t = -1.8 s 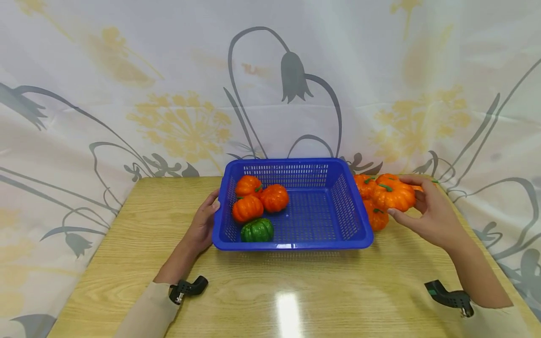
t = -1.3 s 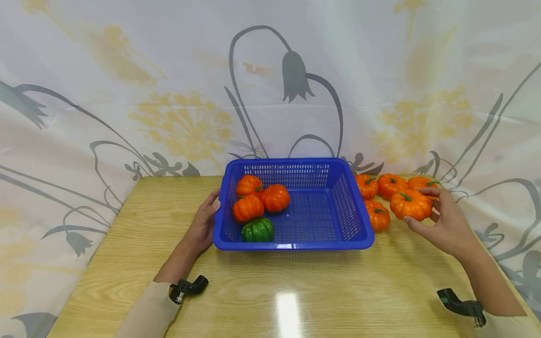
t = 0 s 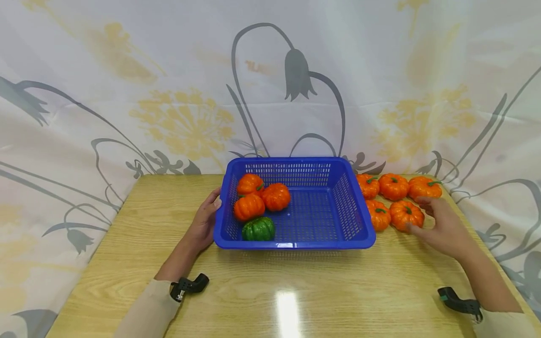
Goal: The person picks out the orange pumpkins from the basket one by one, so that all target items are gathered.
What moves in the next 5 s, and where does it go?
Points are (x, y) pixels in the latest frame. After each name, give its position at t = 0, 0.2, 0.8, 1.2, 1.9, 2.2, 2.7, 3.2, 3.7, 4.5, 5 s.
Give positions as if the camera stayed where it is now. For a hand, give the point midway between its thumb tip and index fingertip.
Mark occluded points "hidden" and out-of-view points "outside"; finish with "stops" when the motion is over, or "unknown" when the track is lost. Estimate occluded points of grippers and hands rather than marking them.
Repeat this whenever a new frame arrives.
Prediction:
orange toy pumpkin: (276, 196) (276, 196) (276, 196) (276, 196) (276, 196) (276, 196) (276, 196) (291, 189) (308, 184) (362, 186) (406, 195)
right hand: (412, 213) (411, 207) (362, 184) (324, 177) (280, 189) (274, 192) (275, 197) (289, 192) (305, 184) (362, 186) (407, 195)

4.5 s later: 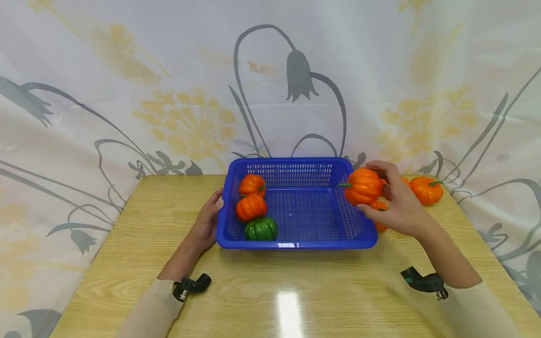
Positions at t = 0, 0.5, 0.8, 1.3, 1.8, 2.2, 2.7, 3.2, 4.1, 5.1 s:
orange toy pumpkin: (363, 187) (408, 195) (431, 200) (448, 211) (445, 218) stops
right hand: (363, 186) (409, 195) (431, 197) (445, 207) (448, 215) (447, 213) (437, 197) (374, 186) (270, 197) (250, 205)

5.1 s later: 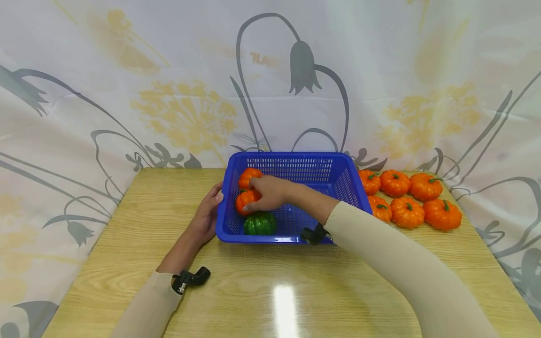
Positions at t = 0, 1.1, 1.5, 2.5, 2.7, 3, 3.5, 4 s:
orange toy pumpkin: (249, 202) (261, 202) (283, 203) (355, 219) (371, 225) (392, 231) (405, 233) (392, 241)
right hand: (250, 199) (264, 201) (286, 202) (354, 218) (367, 227) (388, 234) (402, 235) (387, 240)

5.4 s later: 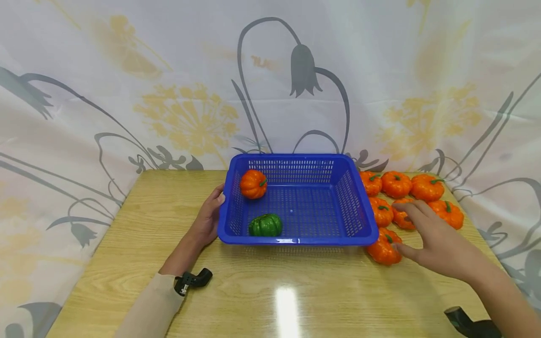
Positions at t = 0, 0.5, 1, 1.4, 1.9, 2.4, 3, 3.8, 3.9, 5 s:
orange toy pumpkin: (253, 184) (253, 184) (253, 184) (253, 184) (251, 184) (254, 184) (263, 180) (295, 191) (299, 192) (376, 223)
right hand: (390, 226) (335, 184) (279, 176) (262, 179) (250, 182) (253, 182) (263, 179) (294, 191) (298, 192) (371, 222)

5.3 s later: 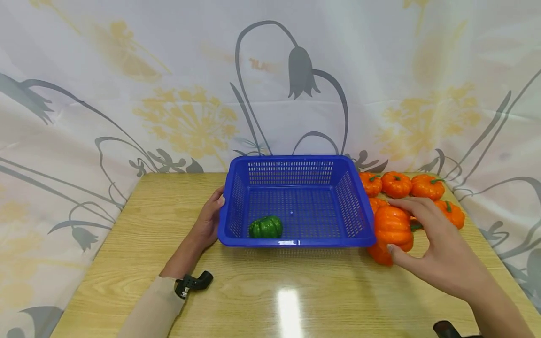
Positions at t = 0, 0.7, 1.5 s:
orange toy pumpkin: (394, 230) (421, 236) (420, 246)
right hand: (387, 227) (410, 234) (414, 246)

